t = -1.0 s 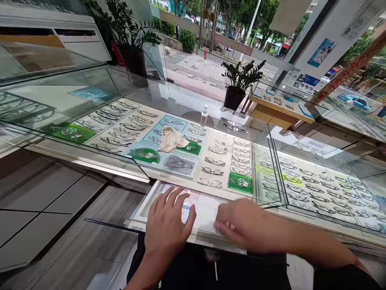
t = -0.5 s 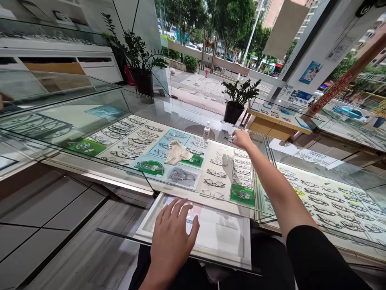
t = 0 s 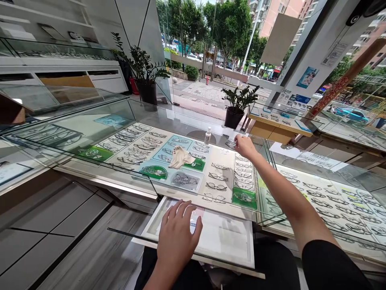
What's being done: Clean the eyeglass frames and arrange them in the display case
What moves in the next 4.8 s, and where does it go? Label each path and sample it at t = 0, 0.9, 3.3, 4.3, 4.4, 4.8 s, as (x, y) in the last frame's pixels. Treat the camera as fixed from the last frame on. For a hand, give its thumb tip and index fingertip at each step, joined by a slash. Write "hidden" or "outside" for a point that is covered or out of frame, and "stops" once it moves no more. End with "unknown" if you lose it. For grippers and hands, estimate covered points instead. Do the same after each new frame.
thin metal eyeglasses: (232, 144) (216, 193) (219, 160) stops
right hand: (238, 146)/(235, 142) (220, 199)/(214, 198) (222, 158)/(221, 158) (224, 165)/(222, 167) stops

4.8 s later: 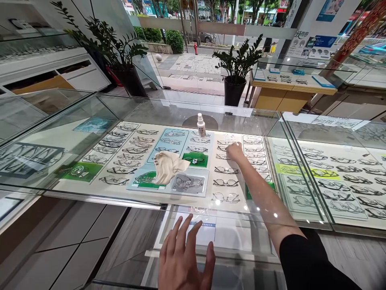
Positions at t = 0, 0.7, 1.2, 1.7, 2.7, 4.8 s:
black-rimmed eyeglasses: (195, 160) (195, 160) (195, 160) (195, 160) (198, 162) (205, 215)
right hand: (230, 153)/(228, 155) (227, 154)/(226, 157) (229, 157)/(228, 160) (226, 154)/(226, 154) (203, 165)/(204, 163) (212, 215)/(214, 218)

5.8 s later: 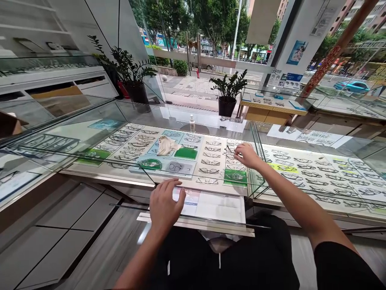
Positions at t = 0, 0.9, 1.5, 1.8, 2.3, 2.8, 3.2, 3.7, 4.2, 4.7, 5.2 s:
dark slim eyeglasses: (191, 143) (191, 143) (191, 143) (191, 143) (191, 143) (189, 147) (190, 146) (177, 148) (178, 196) (210, 157) (236, 142)
cream cleaning cloth: (166, 146) (166, 146) (166, 146) (166, 146) (137, 142) (136, 143) (136, 143) (136, 143) (135, 143) (137, 142) (136, 139)
left hand: (181, 189)/(182, 184) (182, 188)/(182, 184) (181, 186)/(183, 182) (179, 156)/(177, 143) (141, 148)/(133, 142) (140, 150)/(132, 144) (140, 150)/(132, 144) (140, 148)/(132, 143) (142, 146)/(132, 141) (143, 147)/(132, 140) (168, 177)/(165, 180)
right hand: (234, 156)/(236, 158) (238, 151)/(238, 153) (219, 161)/(217, 160) (191, 191)/(188, 193) (187, 148)/(190, 141) (189, 148)/(191, 140) (192, 146)/(191, 141) (179, 148)/(177, 144) (185, 194)/(181, 187) (218, 159)/(213, 150) (238, 141)/(237, 136)

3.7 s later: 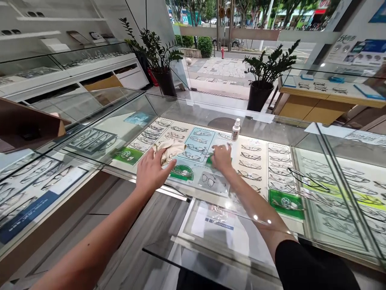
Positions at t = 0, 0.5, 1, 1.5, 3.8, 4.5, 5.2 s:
dark slim eyeglasses: (212, 154) (220, 229) (284, 204) (299, 160) (300, 163) stops
light wire-frame eyeglasses: hidden hidden hidden hidden (226, 143) (233, 203) (320, 156)
left hand: (174, 159)/(165, 149) (176, 157)/(165, 147) (177, 157)/(164, 145) (214, 217)/(207, 216) (235, 144)/(227, 136) (244, 220)/(237, 199) (373, 163)/(332, 143)
right hand: (214, 155)/(211, 148) (229, 230)/(223, 218) (303, 214)/(291, 195) (304, 159)/(303, 151) (343, 178)/(346, 172) (345, 178)/(343, 173) (346, 177)/(346, 171)

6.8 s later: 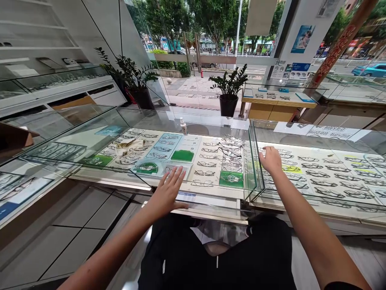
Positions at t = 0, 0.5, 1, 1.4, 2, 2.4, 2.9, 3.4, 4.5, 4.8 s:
light wire-frame eyeglasses: (230, 141) (230, 141) (230, 141) (233, 142) (230, 143) (228, 151) (221, 128) (224, 125) (225, 126) (228, 124)
white drawer with glass front: (199, 206) (199, 199) (196, 195) stops
left hand: (189, 205)/(188, 172) (195, 182)/(191, 167) (208, 164)/(206, 157) (234, 144)/(230, 144) (229, 146)/(228, 146) (231, 156)/(227, 156) (220, 130)/(218, 133) (222, 124)/(221, 128) (224, 127)/(222, 131) (221, 123)/(219, 128)
right hand: (261, 152)/(263, 149) (261, 152)/(262, 149) (261, 151)/(262, 148) (261, 150)/(262, 148) (261, 150)/(262, 148) (261, 151)/(262, 148) (259, 131)/(258, 129) (223, 130)/(223, 133) (229, 133)/(225, 126) (232, 131)/(231, 133)

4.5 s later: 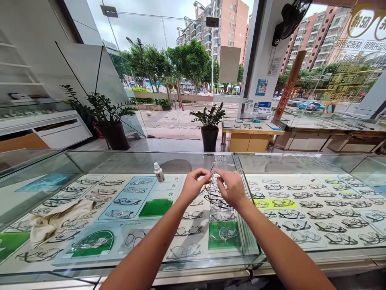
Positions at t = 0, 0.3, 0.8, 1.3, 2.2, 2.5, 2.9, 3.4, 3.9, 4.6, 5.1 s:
light wire-frame eyeglasses: (213, 169) (215, 165) (209, 166) (215, 170) (225, 168) (226, 168) (214, 175) (215, 172) (215, 174) (220, 168) (217, 182)
small white spray bottle: (159, 172) (159, 172) (159, 172) (159, 172) (158, 176) (162, 170) (188, 173) (201, 181) (201, 183) (205, 185) (174, 169)
left hand: (213, 174)/(211, 177) (208, 170)/(206, 173) (205, 168)/(203, 172) (216, 179)/(214, 180) (162, 171)/(147, 168) (168, 163)/(169, 169) (183, 159)/(190, 181) (208, 172)/(201, 189) (211, 177)/(201, 191) (215, 180)/(202, 193) (181, 166)/(178, 166)
right hand: (218, 179)/(213, 171) (222, 175)/(220, 178) (217, 178)/(216, 175) (213, 184)/(210, 180) (224, 174)/(219, 174) (225, 174)/(220, 174) (214, 180)/(209, 186) (209, 185)/(204, 194) (217, 177)/(211, 185) (219, 174)/(213, 182) (223, 172)/(218, 178)

